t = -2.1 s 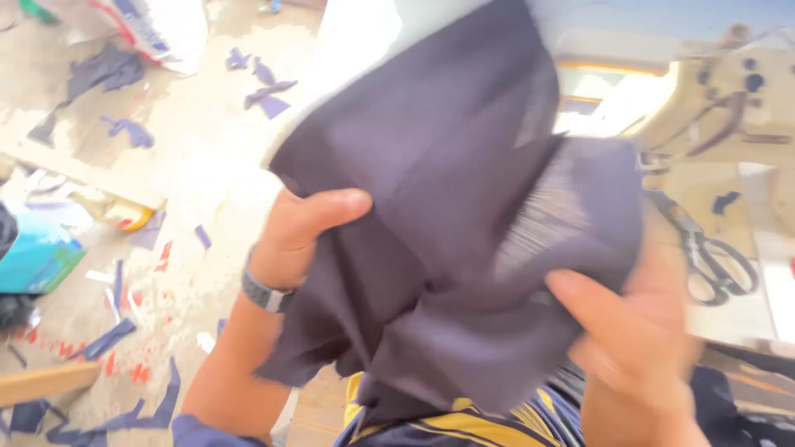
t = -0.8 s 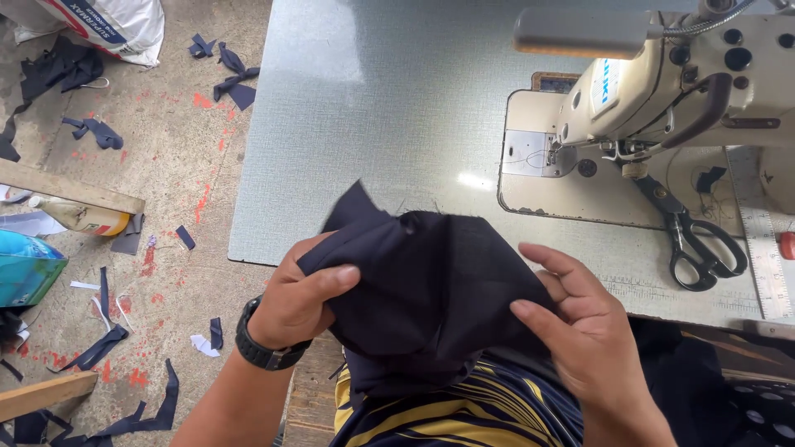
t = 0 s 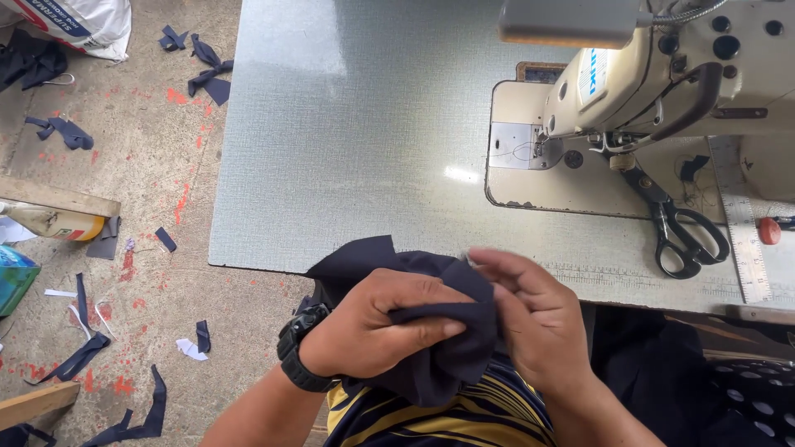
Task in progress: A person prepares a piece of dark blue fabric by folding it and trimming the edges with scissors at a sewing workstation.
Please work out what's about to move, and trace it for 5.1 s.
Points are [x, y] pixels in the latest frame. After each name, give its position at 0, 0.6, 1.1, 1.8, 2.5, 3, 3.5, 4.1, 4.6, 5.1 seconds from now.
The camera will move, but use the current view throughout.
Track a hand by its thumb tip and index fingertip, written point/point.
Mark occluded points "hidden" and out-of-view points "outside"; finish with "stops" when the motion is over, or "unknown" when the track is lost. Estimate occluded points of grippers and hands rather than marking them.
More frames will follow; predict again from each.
dark blue fabric piece: [416, 310] [417, 312] [442, 330] [461, 378] [426, 387] [568, 353] [569, 371] [556, 357] [426, 229] [278, 83]
left hand: [459, 327]/[475, 314] [466, 314]/[477, 305] [438, 359]/[417, 351] [479, 357]/[476, 348] [501, 390]/[500, 381] [566, 296]/[548, 313] [566, 336]/[561, 330] [480, 318]/[454, 333] unknown
right hand: [489, 283]/[472, 256] [486, 316]/[475, 301] [550, 349]/[552, 336] [574, 354]/[565, 352] [617, 365]/[611, 362] [678, 300]/[683, 308] [690, 331]/[692, 324] [716, 378]/[744, 378] [456, 337]/[419, 306] [314, 135]/[276, 68]

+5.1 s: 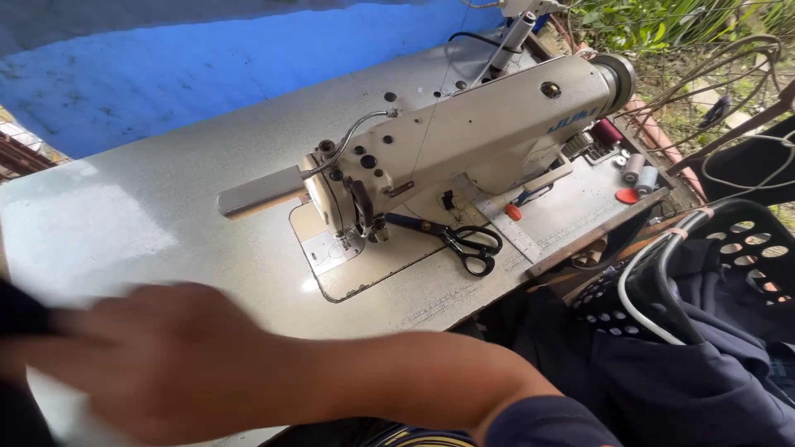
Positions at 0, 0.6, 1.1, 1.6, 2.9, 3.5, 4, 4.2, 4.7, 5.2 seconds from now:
dark blue fabric piece: [25, 360] [185, 346] [179, 335] [184, 280] [208, 299] [211, 301] [209, 300] [211, 301] [228, 332] [236, 335]
left hand: [133, 256]/[142, 268] [380, 323]/[372, 329] [354, 328]/[350, 327] [321, 310]/[317, 302] [332, 335]/[329, 334] [338, 327]/[335, 327] [333, 326]/[331, 331] [333, 326]/[331, 328] [335, 321]/[328, 326] [329, 318]/[329, 327]
right hand: [90, 379]/[8, 357] [390, 324]/[395, 297] [371, 320]/[381, 329] [353, 311]/[362, 311] [354, 342]/[347, 321] [357, 351]/[359, 339] [364, 345]/[353, 325] [358, 340]/[350, 334] [361, 335]/[347, 319] [449, 323]/[438, 320]

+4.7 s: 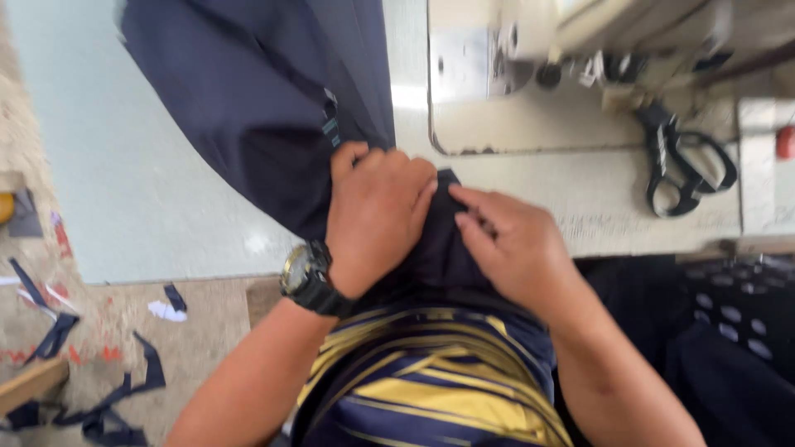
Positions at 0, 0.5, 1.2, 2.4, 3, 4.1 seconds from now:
dark blue fabric piece: [286, 124] [297, 137] [337, 139] [330, 143] [333, 140] [346, 137]
right hand: [462, 214]/[452, 183] [608, 274]/[586, 256] outside/[648, 387] [532, 277]/[550, 277] [539, 269]/[554, 246] [612, 271]/[629, 267]

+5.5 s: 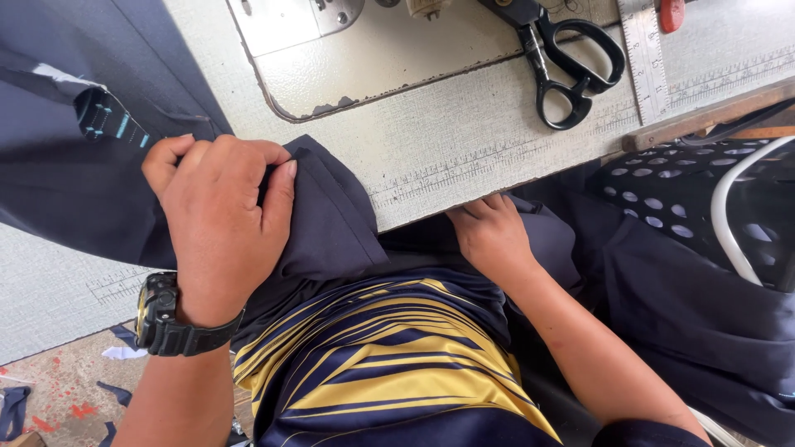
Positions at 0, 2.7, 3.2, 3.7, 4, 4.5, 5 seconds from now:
dark blue fabric piece: [124, 149] outside outside outside [8, 88] [23, 93] [27, 94]
left hand: [284, 157]/[283, 167] [276, 171]/[279, 174] [275, 173]/[281, 177] [281, 156]/[272, 159] [280, 164]/[275, 168] [293, 166]/[293, 168] [293, 152]/[290, 154]

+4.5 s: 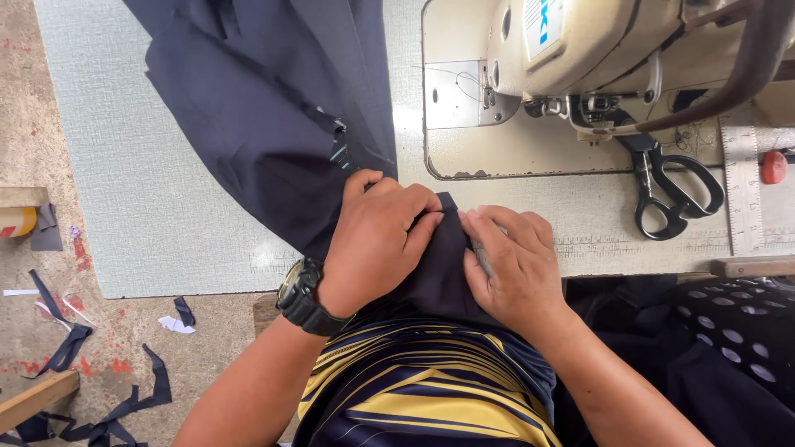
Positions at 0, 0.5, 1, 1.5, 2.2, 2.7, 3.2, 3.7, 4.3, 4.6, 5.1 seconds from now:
dark blue fabric piece: [298, 130] [297, 131] [295, 128] [297, 140] [376, 91] [359, 105] [356, 104] [357, 103] [358, 106] [362, 111] [362, 103]
black tailor's scissors: [656, 171] [656, 171] [656, 171] [656, 171] [656, 171] [656, 171] [656, 171] [656, 171] [635, 181] stops
left hand: [436, 215]/[435, 217] [437, 205]/[433, 206] [436, 202]/[431, 204] [425, 211]/[427, 207] [461, 205]/[472, 152] [452, 232]/[460, 179] [452, 230]/[458, 179] [451, 230]/[458, 181] [451, 228]/[460, 176] [460, 225]/[468, 193] [464, 223]/[469, 187]
right hand: [469, 243]/[468, 211] [467, 247]/[449, 227] [467, 229]/[444, 213] [469, 230]/[444, 212] [494, 200]/[483, 168] [475, 134]/[473, 83] [482, 118]/[503, 103] [489, 136]/[484, 134] [487, 199]/[484, 183] [477, 211]/[473, 198] [483, 203]/[478, 189]

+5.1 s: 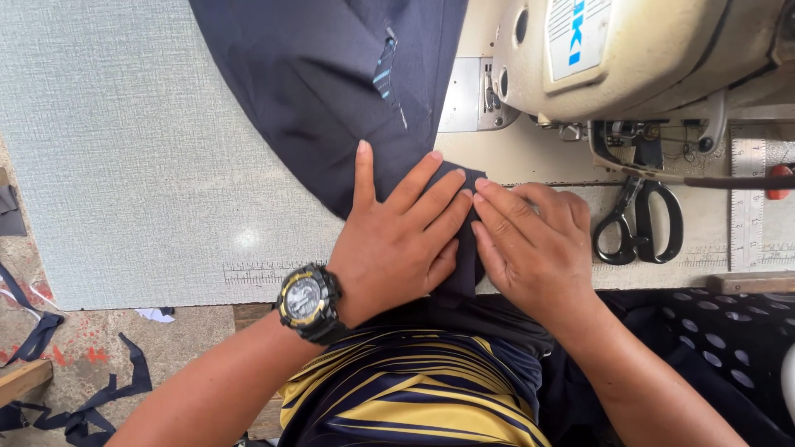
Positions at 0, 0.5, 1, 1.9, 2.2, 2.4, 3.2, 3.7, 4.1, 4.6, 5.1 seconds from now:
dark blue fabric piece: [348, 99] [381, 64] [387, 63] [386, 63] [383, 57] [387, 58] [400, 59] [415, 64] [405, 59] [409, 83] [403, 86]
left hand: [459, 236]/[466, 198] [463, 174]/[477, 136] [463, 169]/[480, 128] [463, 167]/[486, 120] [464, 165]/[489, 122] [461, 167]/[486, 123] [478, 194]/[469, 187] [453, 182]/[446, 188] [447, 188]/[454, 178] [459, 220]/[453, 216] [474, 234]/[480, 218]
right hand: [480, 215]/[475, 200] [490, 153]/[491, 134] [494, 146]/[494, 124] [592, 148]/[583, 161] [794, 232]/[784, 251] [780, 234]/outside [559, 226]/[563, 213] [469, 244]/[472, 223] [441, 221]/[446, 222] [487, 237]/[489, 216] [481, 238]/[498, 203]

